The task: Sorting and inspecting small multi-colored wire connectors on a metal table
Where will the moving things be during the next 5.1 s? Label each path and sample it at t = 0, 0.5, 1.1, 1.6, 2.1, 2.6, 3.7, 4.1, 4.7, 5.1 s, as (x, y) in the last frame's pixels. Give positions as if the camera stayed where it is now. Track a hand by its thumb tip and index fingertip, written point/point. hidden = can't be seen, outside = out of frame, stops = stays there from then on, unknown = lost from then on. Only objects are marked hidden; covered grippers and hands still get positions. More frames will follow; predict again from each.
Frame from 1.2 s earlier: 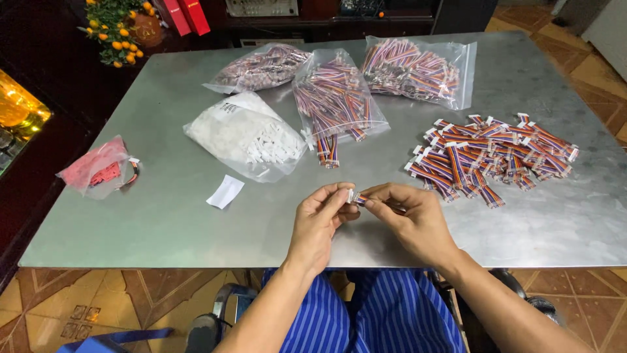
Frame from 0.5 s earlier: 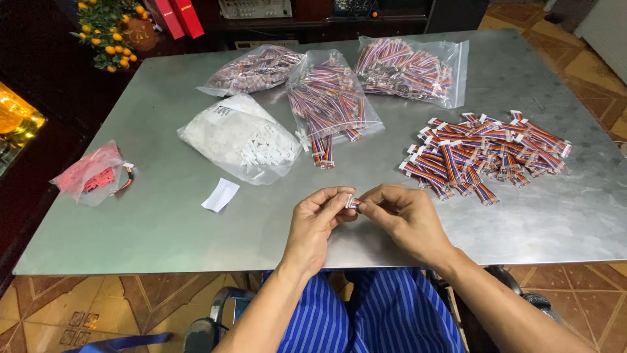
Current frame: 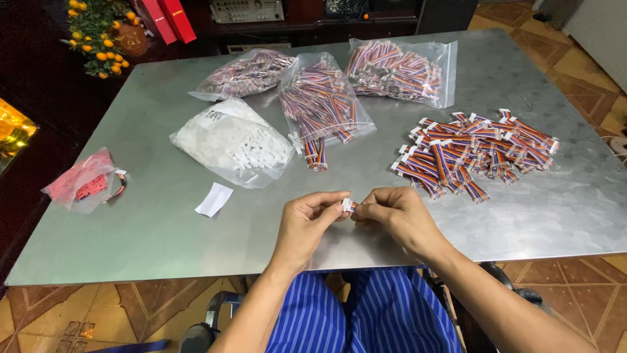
multicolored ribbon cable with white connector: (354, 207) (356, 210) (352, 209) (353, 206) (347, 208) (350, 206) (419, 168) (411, 170) (418, 173) (418, 173)
multicolored ribbon cable with white connector: hidden hidden hidden hidden hidden hidden hidden (311, 151) (357, 192) (360, 201)
left hand: (344, 206)/(347, 194) (345, 213)/(349, 198) (344, 211)/(347, 199) (343, 207)/(346, 196) (338, 199)/(346, 204) (339, 197)/(347, 209) (339, 166)/(315, 158) (313, 160)/(313, 163) (351, 219)/(355, 216) (355, 223)/(357, 227)
right hand: (355, 209)/(356, 218) (353, 214)/(357, 219) (351, 213)/(353, 219) (352, 211)/(355, 216) (347, 207)/(348, 213) (345, 211)/(348, 216) (403, 174)/(413, 155) (394, 183)/(400, 168) (350, 215)/(347, 213) (353, 208)/(356, 216)

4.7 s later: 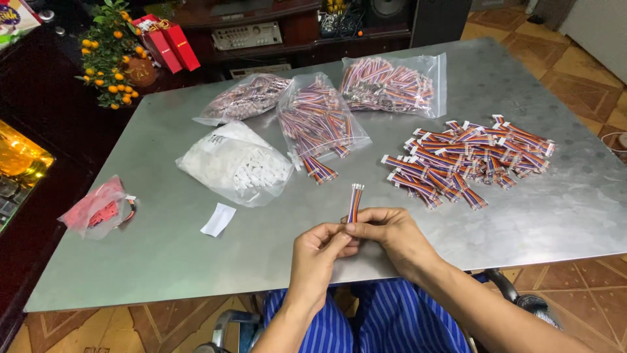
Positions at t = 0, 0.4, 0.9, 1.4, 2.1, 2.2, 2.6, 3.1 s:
multicolored ribbon cable with white connector: (355, 205) (358, 214) (354, 238) (345, 229) (363, 213) stops
handful of small white plastic connectors: hidden hidden hidden hidden hidden hidden (303, 184) (303, 204)
left hand: (350, 232)/(354, 229) (354, 236)/(356, 240) (351, 222)/(349, 218) (343, 215)/(340, 223) (288, 171)/(277, 161) (286, 171)/(279, 171) (302, 191)/(295, 192) (300, 192)/(302, 189)
right hand: (348, 229)/(346, 227) (351, 221)/(355, 229) (346, 228)/(351, 241) (342, 226)/(347, 235) (355, 210)/(354, 216) (355, 210)/(354, 215) (354, 209)/(353, 215) (358, 208)/(359, 215)

